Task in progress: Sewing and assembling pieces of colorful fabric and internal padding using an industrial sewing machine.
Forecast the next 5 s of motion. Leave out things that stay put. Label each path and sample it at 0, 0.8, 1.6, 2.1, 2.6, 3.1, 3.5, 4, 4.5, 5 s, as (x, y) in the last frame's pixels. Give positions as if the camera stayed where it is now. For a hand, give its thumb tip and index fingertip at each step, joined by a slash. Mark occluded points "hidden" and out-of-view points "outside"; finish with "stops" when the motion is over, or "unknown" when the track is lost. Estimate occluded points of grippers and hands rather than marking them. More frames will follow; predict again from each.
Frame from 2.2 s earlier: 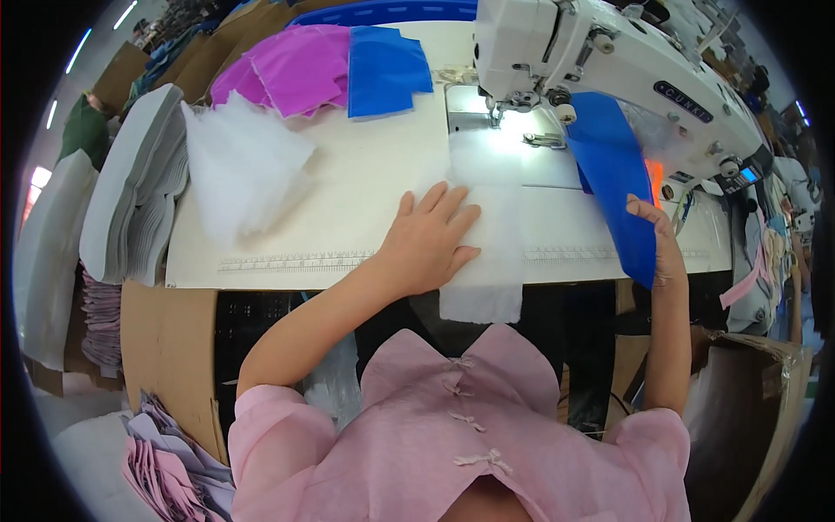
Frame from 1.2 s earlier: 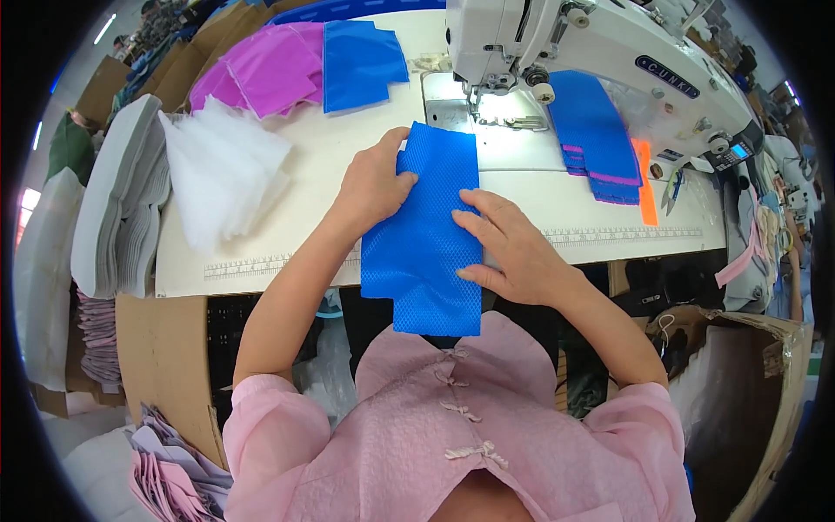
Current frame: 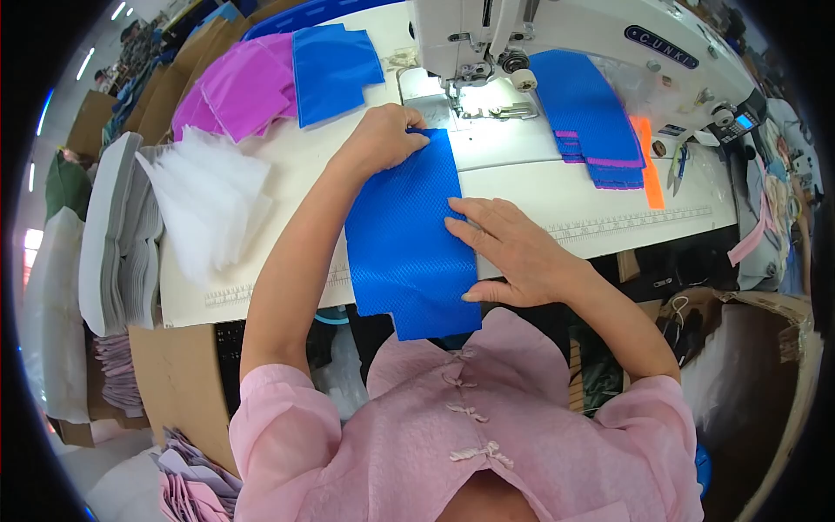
blue mesh fabric panel: (412, 238) (414, 237) (416, 242) (432, 224) (435, 220) (428, 184) (424, 191) (426, 188) (417, 184) (419, 190)
white padding sheet: hidden hidden hidden hidden hidden hidden (470, 278) (453, 271) (452, 281) hidden
left hand: (422, 138)/(416, 129) (431, 142)/(422, 136) (435, 141)/(424, 135) (443, 115)/(444, 116) (443, 108)/(445, 108) (474, 227)/(465, 203) (458, 277)/(459, 264) (439, 255)/(448, 245) (426, 274)/(442, 264) (432, 283)/(451, 269)
right hand: (466, 297)/(452, 222) (467, 291)/(451, 220) (456, 233)/(451, 176) (469, 203)/(464, 152) (472, 191)/(464, 144) (471, 163)/(463, 126) (504, 194)/(492, 172) (498, 307)/(495, 265) (478, 315)/(470, 275) (484, 318)/(477, 280)

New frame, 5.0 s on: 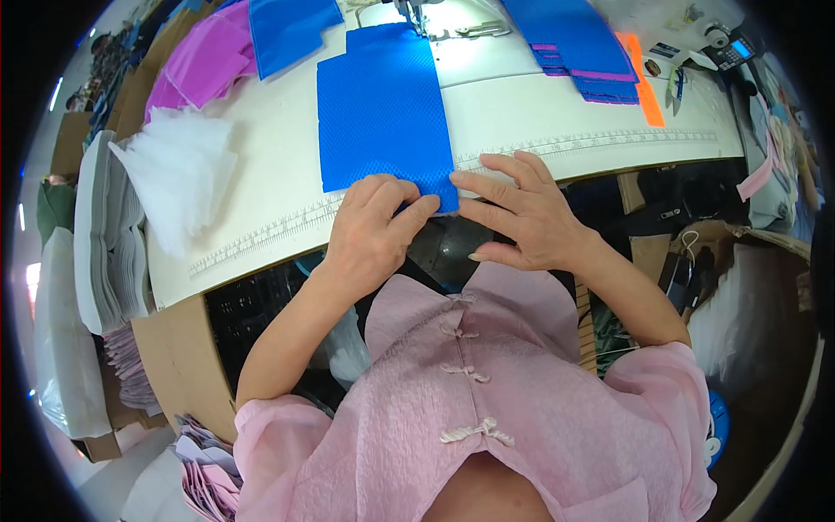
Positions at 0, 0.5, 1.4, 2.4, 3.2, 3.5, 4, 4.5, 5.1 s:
left hand: (413, 217)/(430, 199) (423, 216)/(433, 200) (417, 121)/(405, 103) (337, 90)/(328, 100) (350, 87)/(336, 83) (348, 88)/(325, 80) (351, 81)/(371, 27) (380, 105)/(430, 92) (432, 129)/(418, 98)
right hand: (475, 252)/(462, 209) (477, 251)/(457, 199) (451, 222)/(448, 213) (463, 218)/(457, 207) (440, 222)/(448, 217) (443, 227)/(438, 214) (447, 222)/(446, 212) (451, 225)/(446, 212) (472, 215)/(467, 204)

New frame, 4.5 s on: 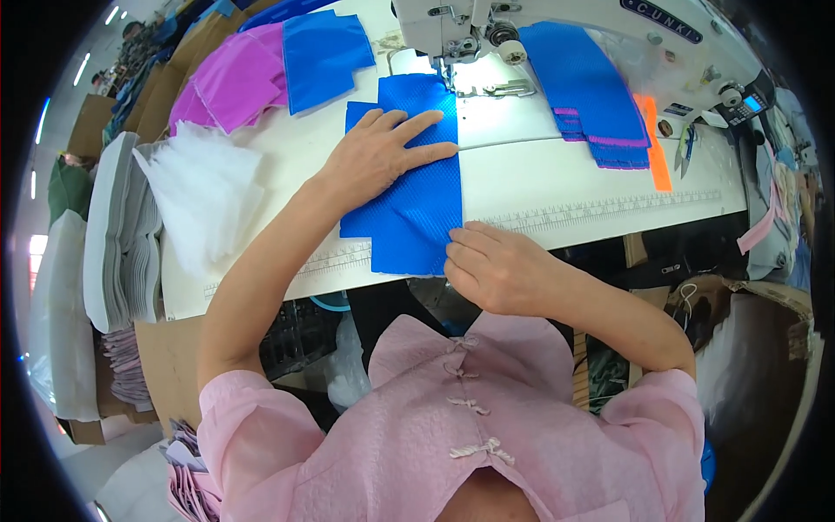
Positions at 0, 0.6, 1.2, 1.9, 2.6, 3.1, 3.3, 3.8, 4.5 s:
blue mesh fabric panel: (411, 177) (413, 176) (428, 177) (417, 161) (420, 159) (425, 154) (424, 155) (420, 158) (414, 159)
left hand: (404, 153)/(452, 146) (452, 184)/(441, 152) (467, 181)/(464, 152) (451, 182)/(451, 163) (330, 206)/(372, 164) (374, 197)/(392, 191) (373, 193)/(388, 190) (366, 200)/(386, 192) (360, 200)/(382, 187)
right hand: (462, 279)/(459, 267) (483, 272)/(479, 262) (504, 265)/(500, 253) (489, 253)/(487, 242) (503, 237)/(492, 226) unknown

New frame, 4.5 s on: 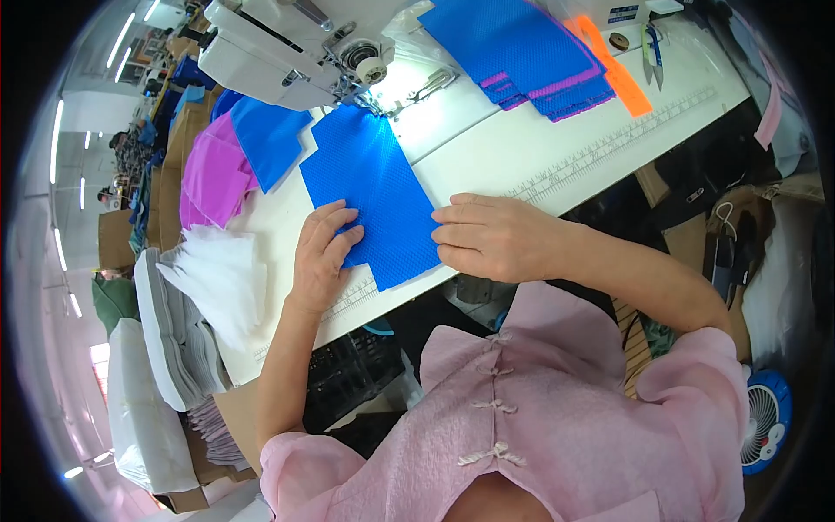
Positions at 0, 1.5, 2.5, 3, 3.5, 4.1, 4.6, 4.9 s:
blue mesh fabric panel: (373, 194) (374, 186) (349, 150) (345, 149) (327, 115) (318, 93) (295, 115) (314, 99)
bunch of magenta fabric panels: (217, 172) (217, 172) (217, 172) (217, 172) (217, 172) (217, 172) (204, 187) (207, 182)
left hand: (350, 243)/(360, 229) (440, 204)/(422, 164) (419, 196)/(419, 182) (426, 202)/(422, 182) (407, 153)/(406, 145) (384, 115)/(382, 103) (266, 138)/(250, 129) (264, 166)/(255, 166)
right hand: (459, 260)/(449, 249) (474, 238)/(457, 234) (459, 167)/(433, 156) (460, 214)/(436, 184) (428, 169)/(412, 139) (433, 145)/(419, 122) (382, 179)/(346, 155) (321, 172)/(309, 139)

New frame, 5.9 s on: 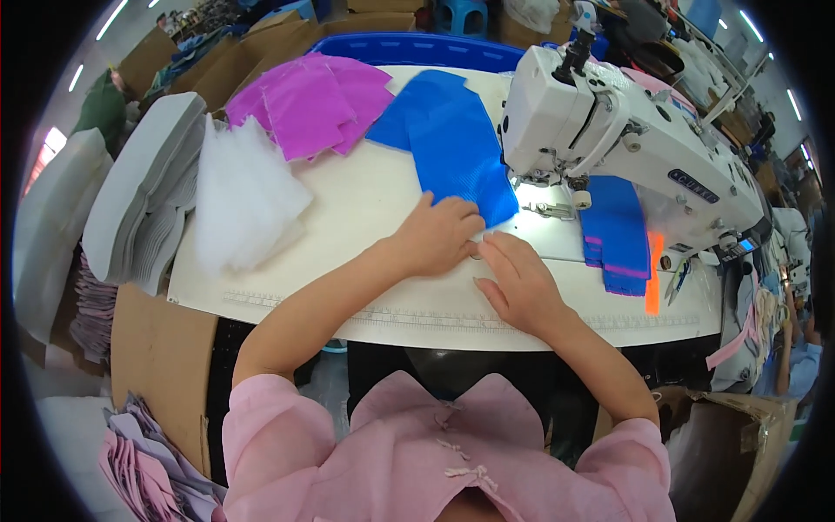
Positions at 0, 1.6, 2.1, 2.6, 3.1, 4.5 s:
blue mesh fabric panel: (459, 157) (425, 209) (427, 210) (423, 215) (424, 217) (418, 200)
bunch of magenta fabric panels: (311, 107) (336, 60) (258, 6) (282, 83) (284, 81) (317, 35)
left hand: (472, 241)/(471, 221) (354, 72)/(353, 71) outside (336, 106)/(303, 84) (299, 102)/(300, 88) (286, 48)/(281, 41)
right hand: (480, 285)/(482, 255) (483, 269)/(473, 257) (482, 272)/(472, 259) (478, 282)/(465, 264) (483, 285)/(469, 266) (460, 265)/(455, 254)

